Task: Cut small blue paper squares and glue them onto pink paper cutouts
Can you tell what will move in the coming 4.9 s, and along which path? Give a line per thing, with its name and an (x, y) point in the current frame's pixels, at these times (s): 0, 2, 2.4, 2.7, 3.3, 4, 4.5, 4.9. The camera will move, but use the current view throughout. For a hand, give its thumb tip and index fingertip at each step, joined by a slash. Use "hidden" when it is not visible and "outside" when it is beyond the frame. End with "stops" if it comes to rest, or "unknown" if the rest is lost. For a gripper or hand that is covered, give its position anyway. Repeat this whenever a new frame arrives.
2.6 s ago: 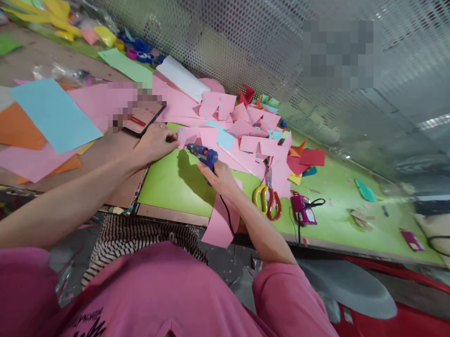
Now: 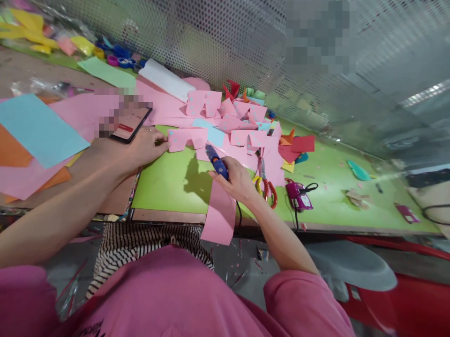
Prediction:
blue hot glue gun: (218, 165) (225, 184) stops
pink paper cutout with blue dots: (187, 139) (189, 137) (187, 137) (185, 137) (177, 136) (175, 135) (184, 136) (184, 135)
right hand: (209, 170)/(217, 170) (227, 147)/(225, 146) (227, 147)/(224, 149) (204, 143)/(205, 143) (181, 145)/(178, 142) (182, 142)/(178, 138) (176, 157)/(175, 145) (176, 159)/(174, 145)

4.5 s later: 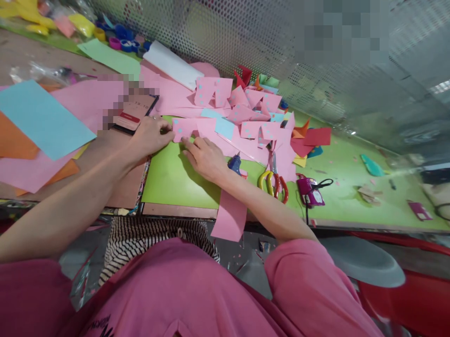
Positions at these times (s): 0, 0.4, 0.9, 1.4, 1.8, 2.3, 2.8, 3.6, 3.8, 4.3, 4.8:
small light blue paper sheet: (221, 124) (221, 124) (221, 124) (221, 124) (221, 124) (221, 124) (221, 124) (243, 107) (256, 123) (296, 146) (241, 210)
pink paper cutout with blue dots: (193, 128) (193, 127) (192, 126) (192, 126) (195, 124) (193, 135) (182, 130) (181, 119) (181, 124) stops
left hand: (172, 133)/(172, 134) (173, 132)/(172, 135) (173, 132)/(172, 135) (167, 129)/(168, 128) (184, 111)/(182, 111) (201, 128)/(189, 126) (185, 120)/(174, 122) (176, 104)/(170, 110) (198, 117)/(194, 104) (206, 227)/(239, 214) (210, 227)/(229, 218)
right hand: (184, 150)/(182, 138) (184, 152)/(181, 138) (189, 151)/(183, 137) (247, 155)/(247, 166) (233, 186)/(238, 171) (261, 176)/(258, 172) (249, 152)/(248, 148) (251, 107)/(257, 119) (261, 126)/(274, 138) (297, 149)/(302, 160) (245, 200)/(243, 203)

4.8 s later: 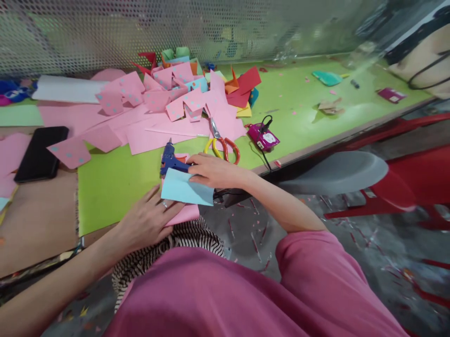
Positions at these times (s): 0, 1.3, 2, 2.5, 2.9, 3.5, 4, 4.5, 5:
small light blue paper sheet: (187, 189) (124, 151) (120, 162) (131, 163) (122, 142) (132, 170) stops
left hand: (171, 218)/(187, 201) (120, 151)/(124, 159) (109, 154)/(119, 166) (130, 166)/(127, 165) (117, 164)/(113, 141) (134, 191)/(137, 198) (133, 187)/(133, 192) (128, 188)/(128, 193) (130, 185)/(126, 194)
right hand: (190, 178)/(194, 181) (146, 137)/(149, 144) (122, 134)/(133, 132) (129, 168)/(127, 153) (133, 169)/(128, 172) (156, 183)/(158, 183) (149, 180)/(159, 178) (152, 180)/(159, 180) (157, 180)/(160, 180)

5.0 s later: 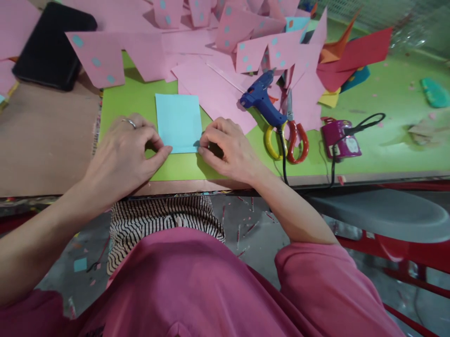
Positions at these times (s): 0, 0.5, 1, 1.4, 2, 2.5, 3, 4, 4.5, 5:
small light blue paper sheet: (179, 123) (180, 122) (180, 123) (180, 122) (180, 123) (180, 123) (177, 123) (167, 114) (150, 75) (139, 87)
left hand: (169, 143)/(159, 153) (165, 146)/(167, 139) (201, 198)/(191, 155) (201, 196)/(190, 150) (203, 196)/(192, 148) (194, 195)/(182, 148) (163, 153)/(149, 135) (152, 120)/(126, 80) (124, 117)/(166, 134) (175, 149)/(173, 154)
right hand: (201, 149)/(203, 149) (202, 150)/(189, 146) (204, 150)/(190, 147) (203, 150)/(190, 147) (205, 158)/(190, 153) (207, 160)/(195, 155) (211, 149)/(200, 140) (195, 147)/(204, 147) (183, 140)/(204, 154) (166, 151)/(184, 154)

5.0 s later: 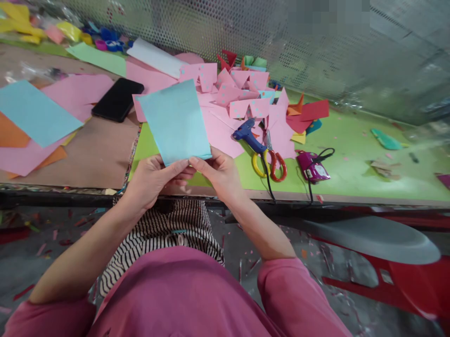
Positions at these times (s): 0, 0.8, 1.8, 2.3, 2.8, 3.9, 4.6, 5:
small light blue paper sheet: (177, 124) (184, 128) (188, 123) (175, 130) (181, 138) (174, 147) (171, 149) (181, 143)
left hand: (192, 158)/(188, 164) (192, 157)/(193, 172) (205, 178)/(199, 181) (205, 187)/(199, 184) (210, 205)/(209, 186) (204, 186)/(200, 186) (206, 191)/(200, 189) (199, 188)/(192, 188)
right hand: (188, 158)/(196, 164) (196, 161)/(205, 167) (208, 167)/(218, 179) (200, 179)/(216, 187) (208, 178)/(219, 188) (232, 181)/(223, 187) (211, 197)/(220, 194) (226, 185)/(225, 184)

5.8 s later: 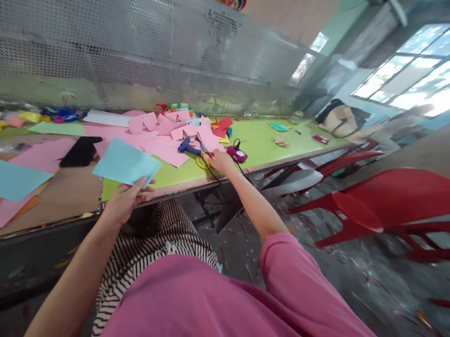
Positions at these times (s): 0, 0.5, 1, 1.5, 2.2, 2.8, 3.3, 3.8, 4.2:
small light blue paper sheet: (127, 164) (124, 155) (110, 159) (109, 159) (117, 165) (111, 169) (111, 170) (117, 189) (134, 189)
scissors with red and yellow handles: (205, 155) (213, 154) (200, 155) (172, 207) (175, 205) (173, 209) (173, 213) (172, 198) (173, 191)
left hand: (152, 177)/(150, 181) (135, 172)/(114, 152) (132, 166)/(125, 167) (128, 163)/(131, 172) (135, 167)/(137, 175) (135, 172)/(138, 178) (134, 173)/(136, 179) (122, 188)/(117, 185) (126, 180)/(122, 168)
right hand: (206, 156)/(210, 154) (212, 153)/(216, 151) (200, 166)/(196, 160) (165, 211)/(161, 216) (178, 214)/(160, 216) (172, 221)/(159, 218) (171, 227)/(161, 223) (164, 210)/(169, 209) (162, 195)/(169, 200)

